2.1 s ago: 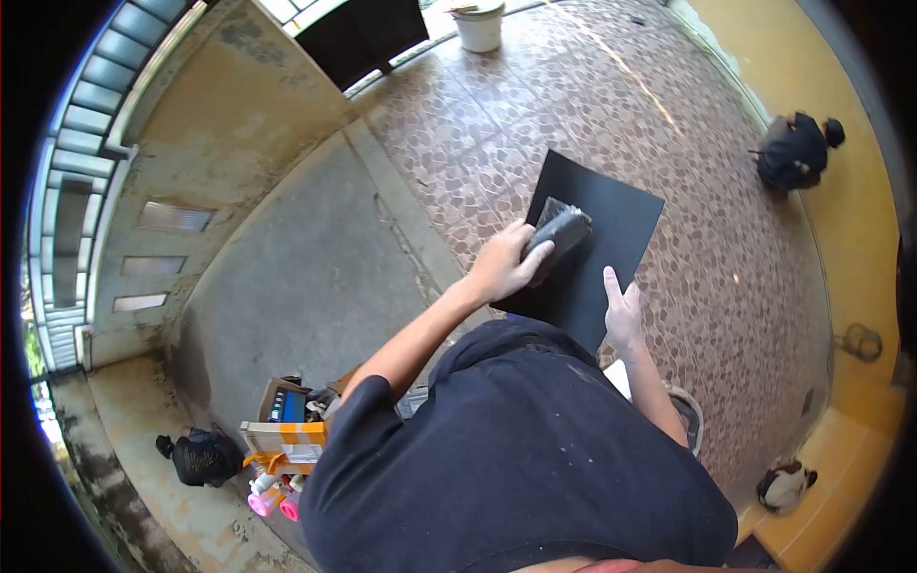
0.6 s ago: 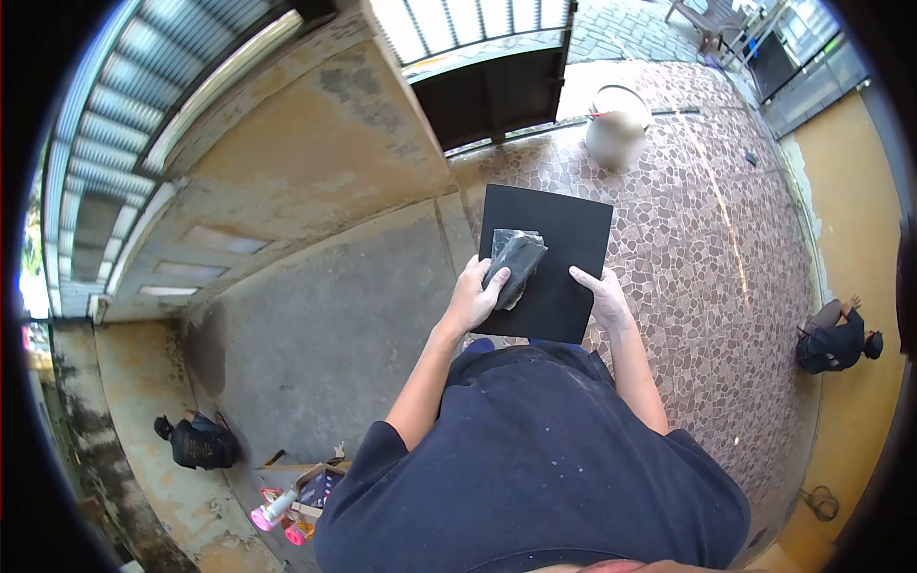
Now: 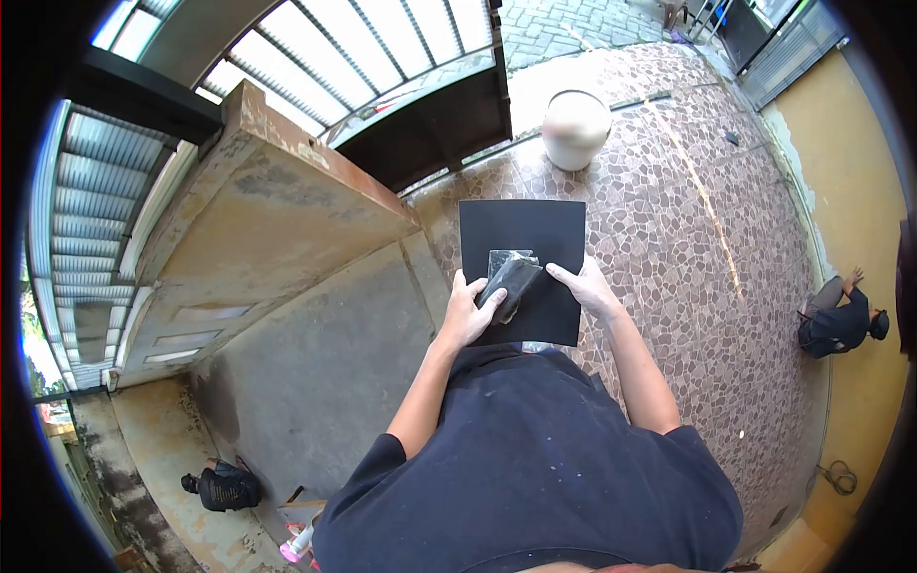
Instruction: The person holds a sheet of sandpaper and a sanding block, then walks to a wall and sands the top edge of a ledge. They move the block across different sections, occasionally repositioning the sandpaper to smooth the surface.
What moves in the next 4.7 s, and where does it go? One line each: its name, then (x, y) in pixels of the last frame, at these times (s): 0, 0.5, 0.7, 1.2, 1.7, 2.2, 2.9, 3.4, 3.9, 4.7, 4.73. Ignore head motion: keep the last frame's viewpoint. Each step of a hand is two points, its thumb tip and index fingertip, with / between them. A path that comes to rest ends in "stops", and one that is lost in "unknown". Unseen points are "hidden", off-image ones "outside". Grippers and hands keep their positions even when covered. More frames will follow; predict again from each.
black sandpaper sheet: (527, 269) (570, 167) (587, 154) (668, 113) (667, 42) (637, 10) outside outside outside outside outside
dark gray sanding block: (510, 286) (538, 162) (560, 151) (657, 121) (674, 59) (648, 25) outside outside outside outside outside
worn folded sandpaper piece: (500, 259) (523, 139) (548, 130) (648, 104) (662, 46) (633, 14) outside outside outside outside outside
black metal sliding gate with wood panels: (387, 79) (387, 79) (387, 79) (387, 79) (387, 79) (387, 79) (387, 79) (387, 79) (387, 79) (446, 69) (448, 70)
left hand: (503, 294)/(492, 289) (532, 161)/(531, 168) (556, 150)/(551, 157) (656, 122)/(645, 125) (672, 58)/(665, 65) (646, 26)/(641, 32) outside outside outside outside outside
right hand: (551, 266)/(551, 258) (596, 156)/(594, 157) (604, 151)/(602, 150) (676, 116)/(673, 115) (678, 51)/(674, 48) (653, 15)/(646, 17) outside outside outside outside outside

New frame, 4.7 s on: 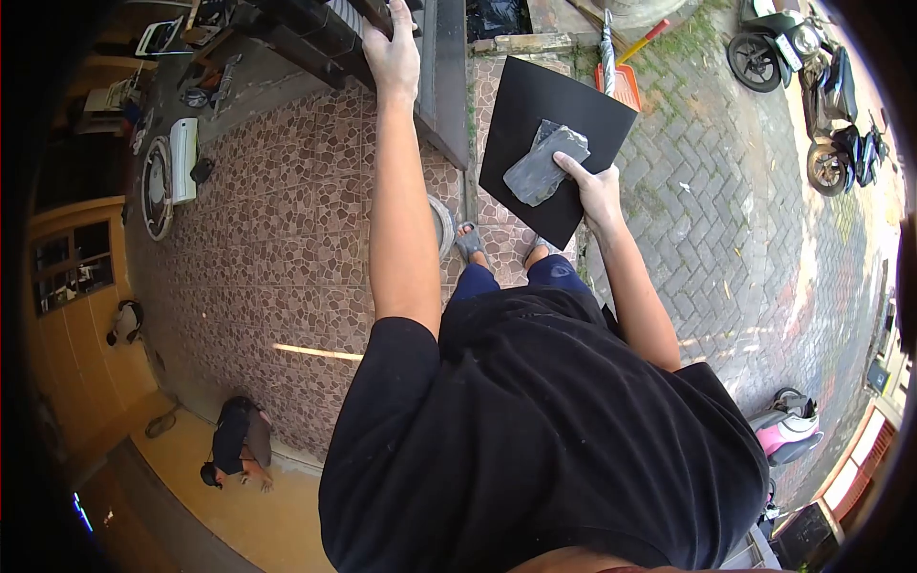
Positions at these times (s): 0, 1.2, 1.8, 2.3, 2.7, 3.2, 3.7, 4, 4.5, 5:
black sandpaper sheet: (556, 148) (523, 156) (531, 231) (538, 260) (542, 252) (544, 180) (546, 148) (549, 78) (543, 4) outside
dark gray sanding block: (546, 166) (528, 183) (533, 253) (535, 282) (545, 275) (557, 204) (572, 174) (566, 92) (551, 15) outside
worn folded sandpaper piece: (545, 132) (521, 147) (535, 217) (537, 247) (545, 240) (549, 169) (554, 141) (551, 69) outside outside
black metal sliding gate with wood panels: (358, 36) (291, 60) (265, 129) (247, 212) (208, 225) (244, 182) hidden hidden hidden hidden
left hand: (398, 1)/(405, 10) (391, 87)/(386, 103) (397, 184)/(384, 199) (403, 283)/(388, 294) (384, 372)/(391, 385) (421, 390)/(423, 410) (552, 184)/(495, 153) (577, 111)/(542, 84) (551, 14)/(527, 12) outside
right hand: (557, 156)/(560, 150) (545, 172)/(544, 159) (552, 249)/(556, 229) (553, 277)/(555, 258) (564, 267)/(563, 248) (573, 191)/(570, 174) (583, 158)/(576, 141) (575, 85)/(572, 80) (563, 3)/(561, 2) outside

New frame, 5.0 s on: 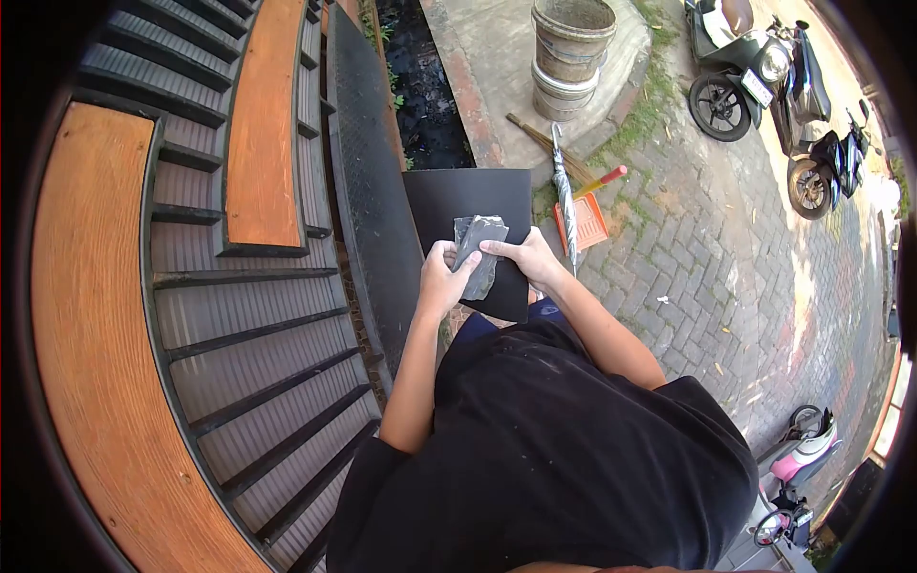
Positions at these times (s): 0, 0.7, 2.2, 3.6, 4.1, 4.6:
black sandpaper sheet: (473, 236) (411, 91) outside outside outside outside
dark gray sanding block: (479, 255) (411, 96) outside outside outside outside
worn folded sandpaper piece: (463, 229) (398, 85) outside hidden hidden outside
left hand: (476, 254)/(459, 253) (410, 95)/(404, 102) outside outside outside outside
right hand: (485, 247)/(483, 233) (409, 80)/(411, 80) outside outside outside outside

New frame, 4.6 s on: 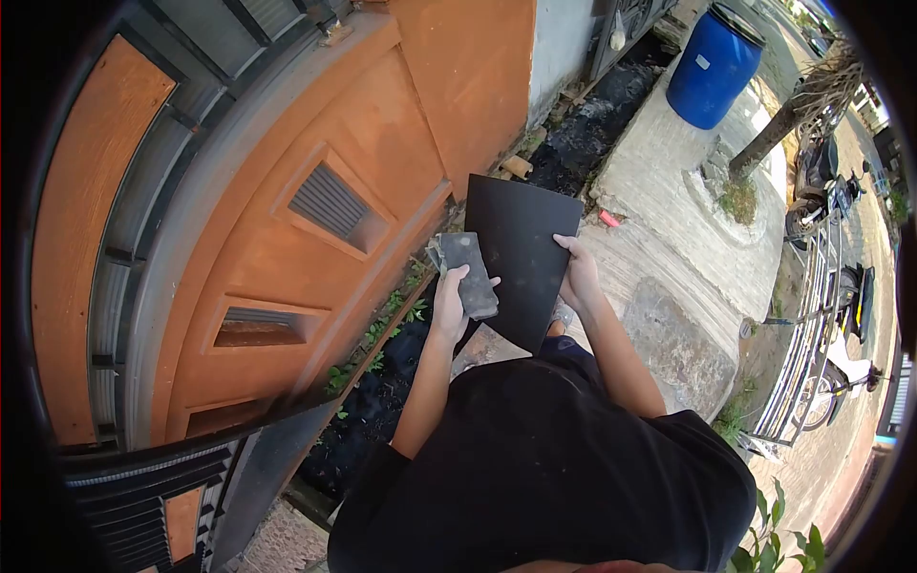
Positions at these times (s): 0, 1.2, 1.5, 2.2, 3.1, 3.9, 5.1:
black sandpaper sheet: (520, 258) (316, 109) (316, 113) (300, 106) stops
dark gray sanding block: (441, 258) (321, 252) (323, 247) (351, 218) (434, 122) (448, 44) outside
worn folded sandpaper piece: (468, 275) (358, 236) (357, 230) (388, 207) (463, 113) outside outside
left hand: (464, 267)/(477, 259) (343, 241)/(340, 227) (349, 233)/(337, 223) (378, 204)/(367, 200) (419, 113)/(431, 104) (419, 40)/(420, 33) outside
right hand: (558, 235)/(541, 232) (366, 69)/(375, 62) (357, 74)/(369, 68) (342, 67)/(348, 81) (467, 108)/(467, 107) outside outside

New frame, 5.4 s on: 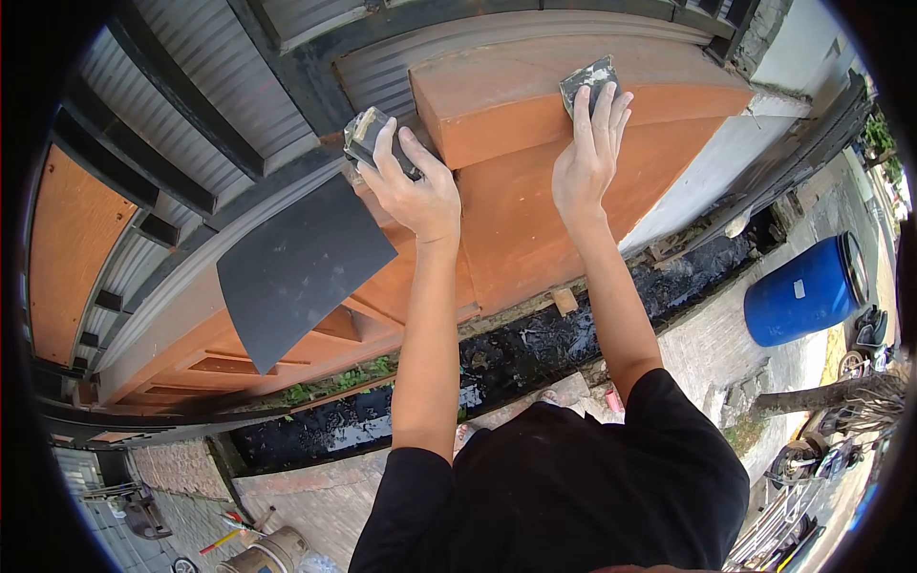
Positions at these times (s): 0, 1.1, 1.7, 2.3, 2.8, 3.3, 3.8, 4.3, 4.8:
dark gray sanding block: (383, 146) (386, 143) (388, 143) (392, 141) (384, 146) (385, 147) (387, 146) (391, 145) (420, 190)
worn folded sandpaper piece: (589, 87) (508, 133) (491, 144) (475, 145) (475, 129) (541, 96) (487, 141) (442, 81) (462, 83)
left hand: (405, 133)/(392, 121) (410, 131)/(396, 116) (414, 133)/(398, 118) (417, 130)/(400, 116) (414, 132)/(406, 114) (410, 134)/(397, 118) (407, 132)/(393, 115) (407, 135)/(396, 116) (421, 190)/(423, 166)
right hand: (578, 129)/(576, 88) (508, 171)/(498, 133) (496, 176)/(488, 133) (475, 174)/(464, 136) (465, 179)/(454, 139) (516, 163)/(523, 113) (486, 192)/(464, 149) (501, 95)/(467, 90) (471, 276)/(459, 220)

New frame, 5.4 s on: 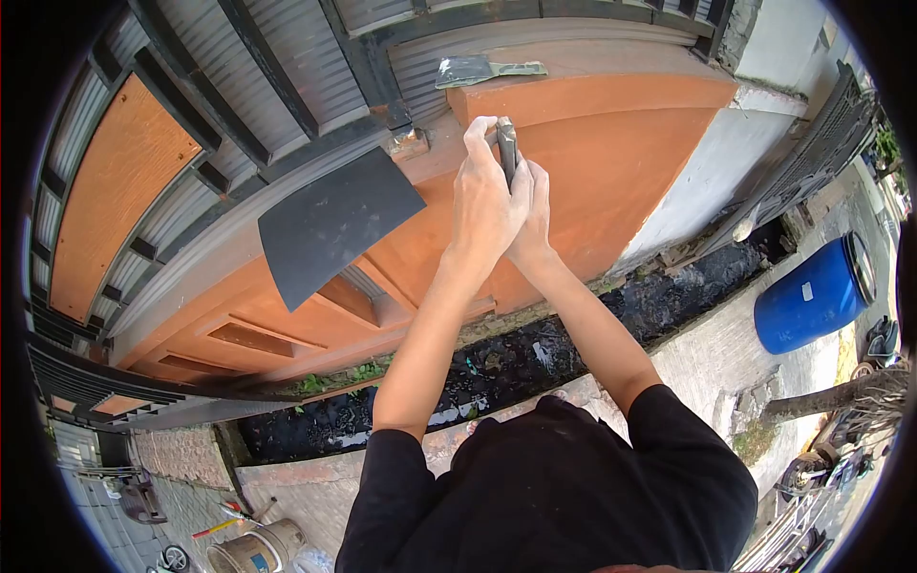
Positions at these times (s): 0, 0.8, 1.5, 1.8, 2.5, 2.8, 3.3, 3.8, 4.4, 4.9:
dark gray sanding block: (507, 152) (489, 131) (482, 105) (477, 109) (510, 56) (507, 63) (496, 122) (550, 54) (509, 66) (471, 102)
left hand: (525, 161)/(486, 120) (433, 116)/(462, 77) (434, 115)/(460, 76) (439, 107)/(461, 74) (440, 113)/(463, 76) (436, 112)/(461, 73) (436, 114)/(461, 74) (438, 116)/(464, 77) (437, 113)/(462, 74) (442, 108)/(457, 74)
right hand: (495, 188)/(516, 157) (477, 139)/(490, 144) (468, 118)/(486, 127) (466, 116)/(482, 123) (489, 68)/(506, 74) (488, 78)/(504, 87) (487, 132)/(502, 132) (531, 63)/(547, 76) (492, 80)/(506, 87) (456, 109)/(473, 115)

